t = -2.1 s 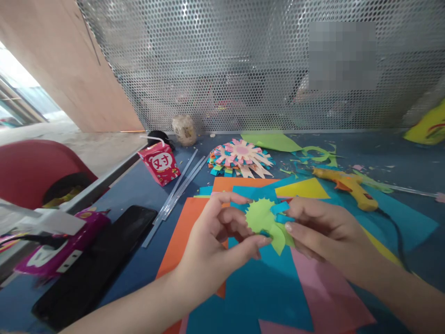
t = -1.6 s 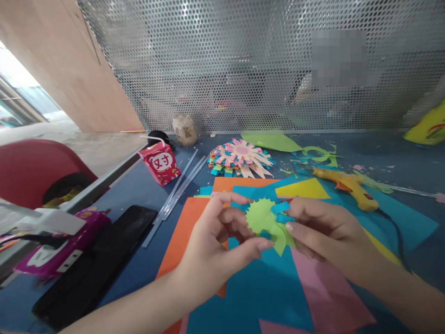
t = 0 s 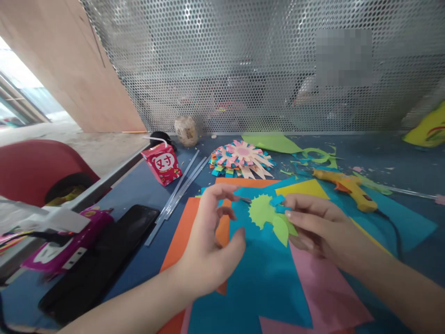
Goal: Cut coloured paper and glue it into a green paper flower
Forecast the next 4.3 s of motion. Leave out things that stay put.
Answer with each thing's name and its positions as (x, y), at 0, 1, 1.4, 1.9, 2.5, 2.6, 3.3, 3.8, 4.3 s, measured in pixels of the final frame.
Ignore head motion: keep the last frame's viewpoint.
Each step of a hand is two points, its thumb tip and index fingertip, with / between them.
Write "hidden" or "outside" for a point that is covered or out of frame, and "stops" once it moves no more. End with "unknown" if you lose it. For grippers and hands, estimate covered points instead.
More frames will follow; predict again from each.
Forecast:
green and blue paper flower: (268, 215) (265, 209) (270, 231) (273, 235) (276, 246) (276, 248) (278, 249) (263, 227) (262, 227)
left hand: (246, 223)/(243, 195) (258, 219)/(251, 217) (247, 213)/(251, 200) (255, 219)/(256, 198) (261, 229)/(262, 210) (261, 230)/(262, 216) (263, 231)/(262, 215) (245, 210)/(249, 202) (259, 238)/(252, 200)
right hand: (280, 211)/(290, 221) (269, 221)/(287, 234) (280, 231)/(288, 242) (279, 238)/(280, 243) (285, 248)/(296, 250) (285, 249)/(298, 251) (285, 250)/(293, 251) (295, 231)/(275, 223) (292, 228)/(274, 220)

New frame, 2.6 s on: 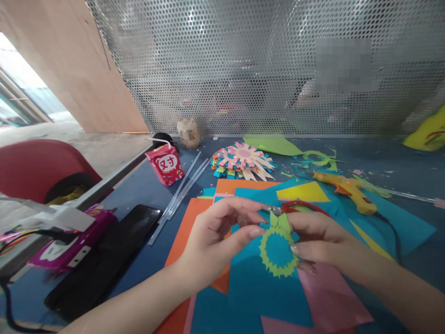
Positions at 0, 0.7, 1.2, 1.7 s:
green and blue paper flower: (278, 248) (280, 249) (265, 227) (264, 227)
left hand: (264, 230)/(265, 215) (265, 231)/(265, 215) (248, 210)/(251, 203) (262, 237)/(254, 200)
right hand: (286, 248)/(299, 251) (287, 249)/(294, 251) (296, 231)/(277, 223) (294, 228)/(276, 221)

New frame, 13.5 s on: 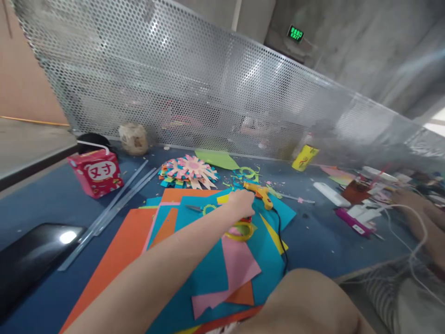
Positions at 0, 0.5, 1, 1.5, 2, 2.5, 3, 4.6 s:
red and yellow handled scissors: (233, 225) (233, 225) (233, 225) (233, 225) (233, 225) (233, 225) (222, 213) hidden
blue paper sheet: (207, 259) (207, 259) (207, 259) (207, 259) (207, 259) (207, 259) (207, 259) (190, 166)
left hand: (253, 207)/(251, 199) (233, 184)/(232, 178) (170, 202)/(177, 192) (185, 220)/(183, 203) (182, 208)/(175, 188) (183, 203)/(180, 192) (185, 197)/(179, 194) (147, 166)/(122, 162)

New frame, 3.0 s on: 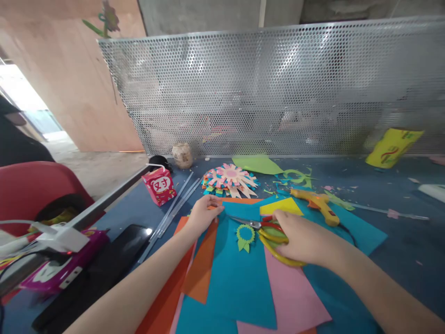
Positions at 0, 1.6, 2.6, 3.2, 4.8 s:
red and yellow handled scissors: (265, 229) hidden (309, 186) (307, 189) (328, 193)
blue paper sheet: (238, 269) (227, 180) (251, 197) (255, 193) (263, 195)
left hand: (226, 207)/(220, 203) (189, 181)/(170, 179) (223, 206)/(216, 215) (224, 206)/(219, 216) (221, 198)/(225, 198)

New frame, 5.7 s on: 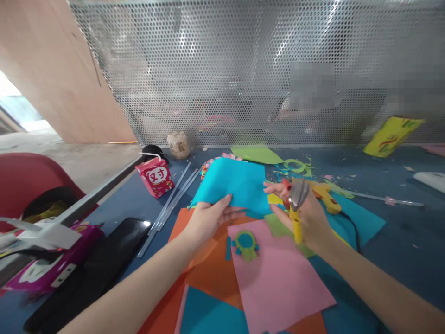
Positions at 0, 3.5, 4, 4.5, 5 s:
blue paper sheet: (234, 186) (189, 178) (194, 177) (195, 181) (197, 183)
left hand: (236, 193)/(235, 199) (220, 193)/(235, 210) (220, 191)/(232, 210) (223, 193)/(235, 212) (228, 195)/(237, 214)

